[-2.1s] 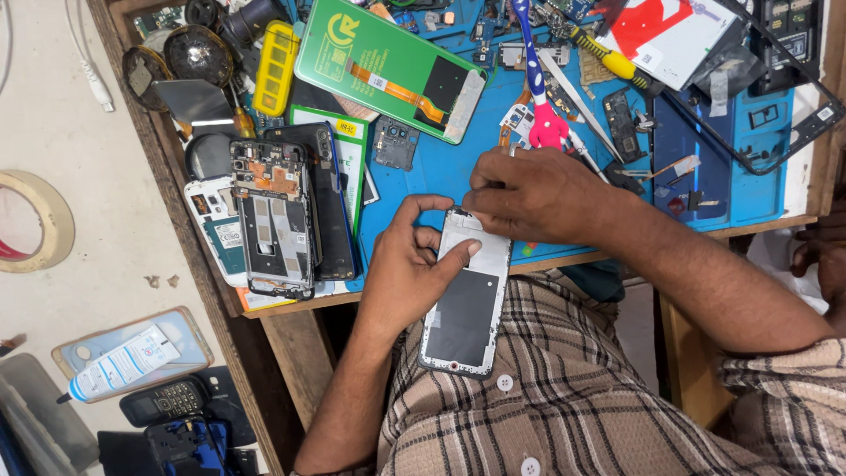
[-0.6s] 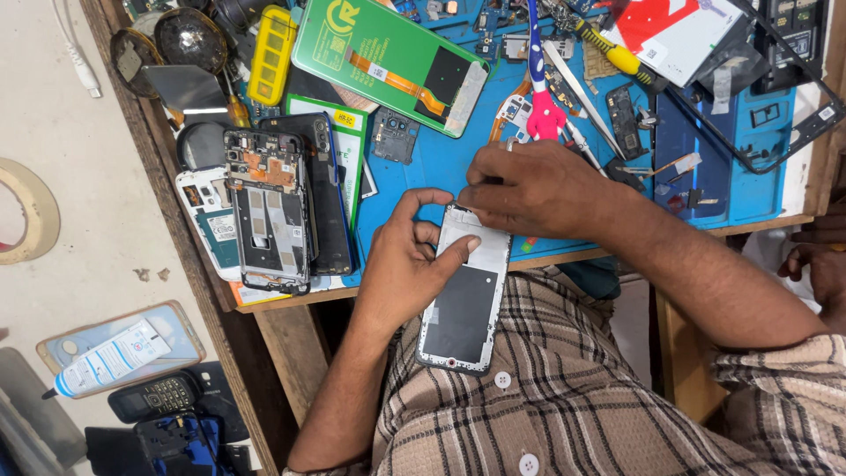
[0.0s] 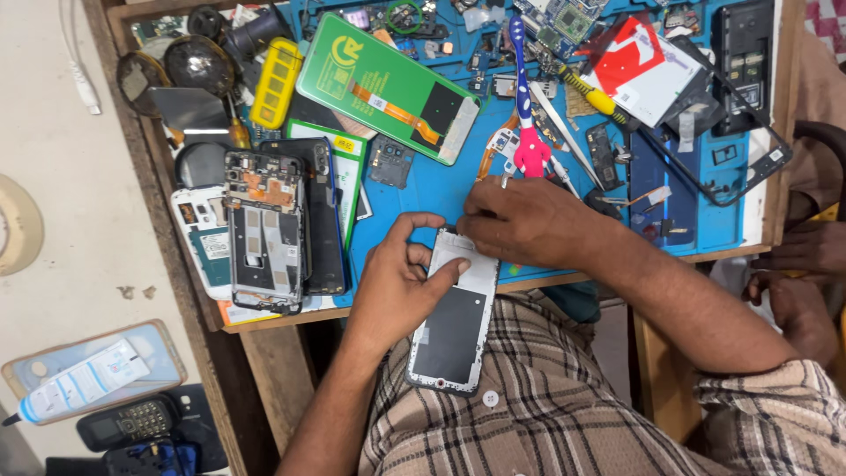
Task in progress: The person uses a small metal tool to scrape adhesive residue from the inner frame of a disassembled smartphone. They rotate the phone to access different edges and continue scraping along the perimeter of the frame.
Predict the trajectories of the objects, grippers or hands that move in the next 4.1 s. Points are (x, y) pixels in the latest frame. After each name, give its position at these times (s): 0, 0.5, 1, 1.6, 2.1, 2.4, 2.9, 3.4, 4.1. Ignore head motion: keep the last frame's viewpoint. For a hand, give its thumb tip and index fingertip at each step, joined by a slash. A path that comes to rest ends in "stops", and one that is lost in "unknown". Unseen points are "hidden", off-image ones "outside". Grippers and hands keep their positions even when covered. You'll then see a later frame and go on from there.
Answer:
silver and black smartphone inner frame: (455, 309) (455, 304) (488, 240) (506, 228) (504, 213) (497, 209) (528, 209) (506, 196) (507, 185)
small thin metal scraping tool: (457, 231) (484, 230) (507, 233) (534, 237) (522, 152) (514, 138) hidden hidden hidden
left hand: (463, 262)/(442, 221) (460, 261)/(438, 218) (463, 209)/(422, 159) (386, 200)/(508, 132) (403, 170)/(492, 114) (399, 174)/(485, 118) (417, 179)/(511, 127) (412, 163)/(489, 114) (408, 157)/(494, 114)
right hand: (477, 243)/(468, 231) (501, 238)/(496, 227) (540, 252)/(533, 244) (545, 231)/(545, 224) (536, 171)/(544, 154) (518, 150)/(530, 139) (453, 225)/(456, 205) (471, 194)/(481, 189) (458, 202)/(460, 188)

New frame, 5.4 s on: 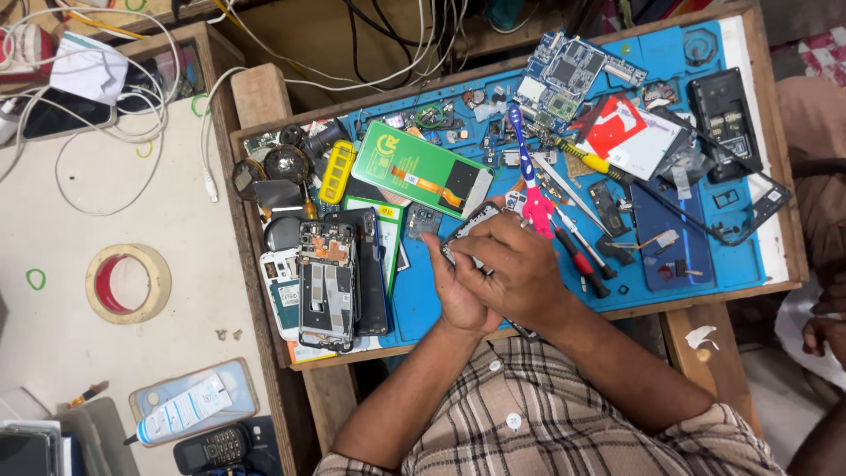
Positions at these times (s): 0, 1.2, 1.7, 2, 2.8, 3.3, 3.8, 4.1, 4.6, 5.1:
right hand: (456, 257)/(457, 248) (456, 268)/(458, 255) (453, 263)/(457, 251) (456, 267)/(458, 256) (456, 264)/(459, 255) (461, 264)/(464, 253) (471, 274)/(453, 263) (469, 255)/(472, 244) (468, 269)/(468, 259) (462, 271)/(463, 263)

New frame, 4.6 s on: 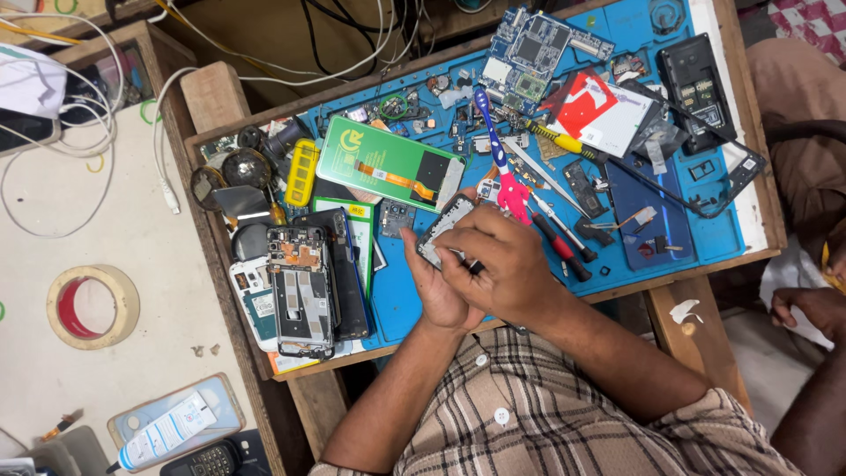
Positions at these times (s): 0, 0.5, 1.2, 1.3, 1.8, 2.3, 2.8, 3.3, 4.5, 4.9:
silver and black smartphone inner frame: (482, 258) (482, 261) (497, 271) stops
left hand: (402, 231)/(472, 198) (403, 231)/(473, 200) (407, 232)/(496, 205) (407, 232)/(494, 206) (409, 232)/(496, 206) (410, 231)/(493, 209) (412, 234)/(495, 210) (412, 234)/(494, 211) (406, 226)/(488, 201) (407, 227)/(484, 202)
right hand: (442, 256)/(442, 245) (437, 258)/(437, 249) (461, 249)/(453, 235) (462, 251)/(454, 237) (449, 252)/(448, 239) (451, 258)/(451, 248) (453, 257)/(453, 247) (449, 255)/(449, 246) (468, 241)/(466, 228) (464, 253)/(451, 239)

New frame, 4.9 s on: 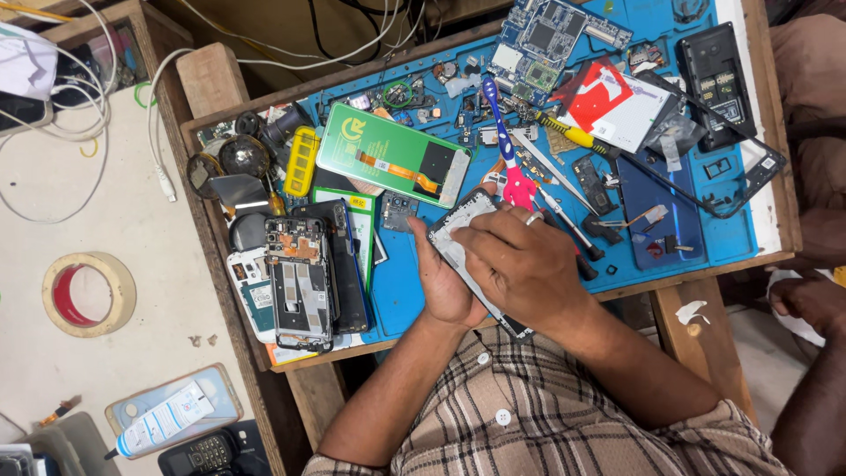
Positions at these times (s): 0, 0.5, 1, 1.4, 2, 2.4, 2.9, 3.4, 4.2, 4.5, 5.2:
left hand: (407, 219)/(489, 194) (405, 222)/(490, 196) (413, 222)/(504, 201) (412, 222)/(499, 196) (426, 224)/(499, 205) (412, 232)/(483, 211) (426, 227)/(494, 204) (426, 227)/(493, 209) (422, 227)/(492, 205) (437, 231)/(497, 214) (426, 226)/(492, 201)
right hand: (467, 249)/(455, 234) (469, 249)/(456, 234) (447, 246)/(447, 236) (445, 247)/(443, 238) (445, 242)/(450, 232) (434, 249)/(436, 241) (444, 249)/(447, 242) (443, 249)/(446, 242) (443, 251)/(446, 244) (447, 253)/(450, 245) (449, 240)/(453, 233)

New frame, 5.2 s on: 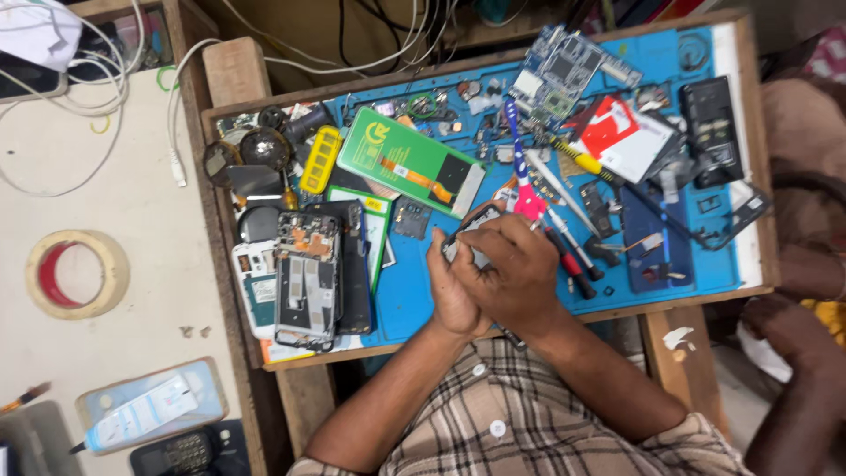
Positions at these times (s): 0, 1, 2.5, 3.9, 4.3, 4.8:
left hand: (434, 231)/(499, 213) (407, 238)/(495, 206) (419, 233)/(486, 206) (428, 231)/(499, 215) stops
right hand: (462, 244)/(468, 237) (511, 225)/(516, 214) (482, 235)/(486, 226) (458, 260)/(460, 248) stops

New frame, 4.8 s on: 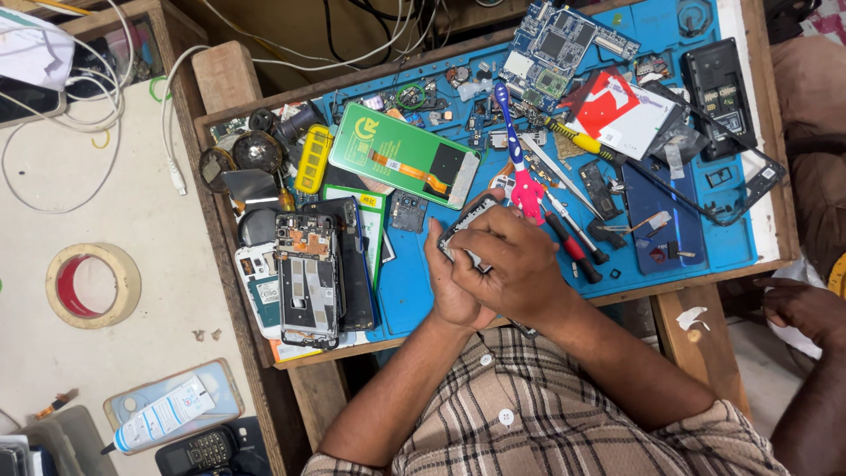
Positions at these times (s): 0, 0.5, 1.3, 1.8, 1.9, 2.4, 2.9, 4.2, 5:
silver and black smartphone inner frame: (504, 264) (496, 258) (498, 257) (496, 260) (495, 262) (496, 264) (541, 297) (522, 277) (518, 268)
small thin metal scraping tool: hidden hidden hidden hidden hidden (559, 265) (571, 261) hidden (477, 311)
left hand: (427, 221)/(499, 198) (423, 217)/(489, 206) (423, 223)/(491, 196) (424, 217)/(490, 197) (420, 221)/(487, 197) (409, 227)/(471, 190) (498, 236)/(564, 257) (492, 249)/(528, 251) (463, 249)/(516, 235)
right hand: (455, 250)/(453, 239) (461, 235)/(464, 224) (452, 250)/(454, 239) (462, 236)/(465, 225) (472, 235)/(475, 220) (568, 257)/(566, 250) (581, 256)/(579, 247) (469, 329)/(454, 308) (491, 305)/(488, 306)

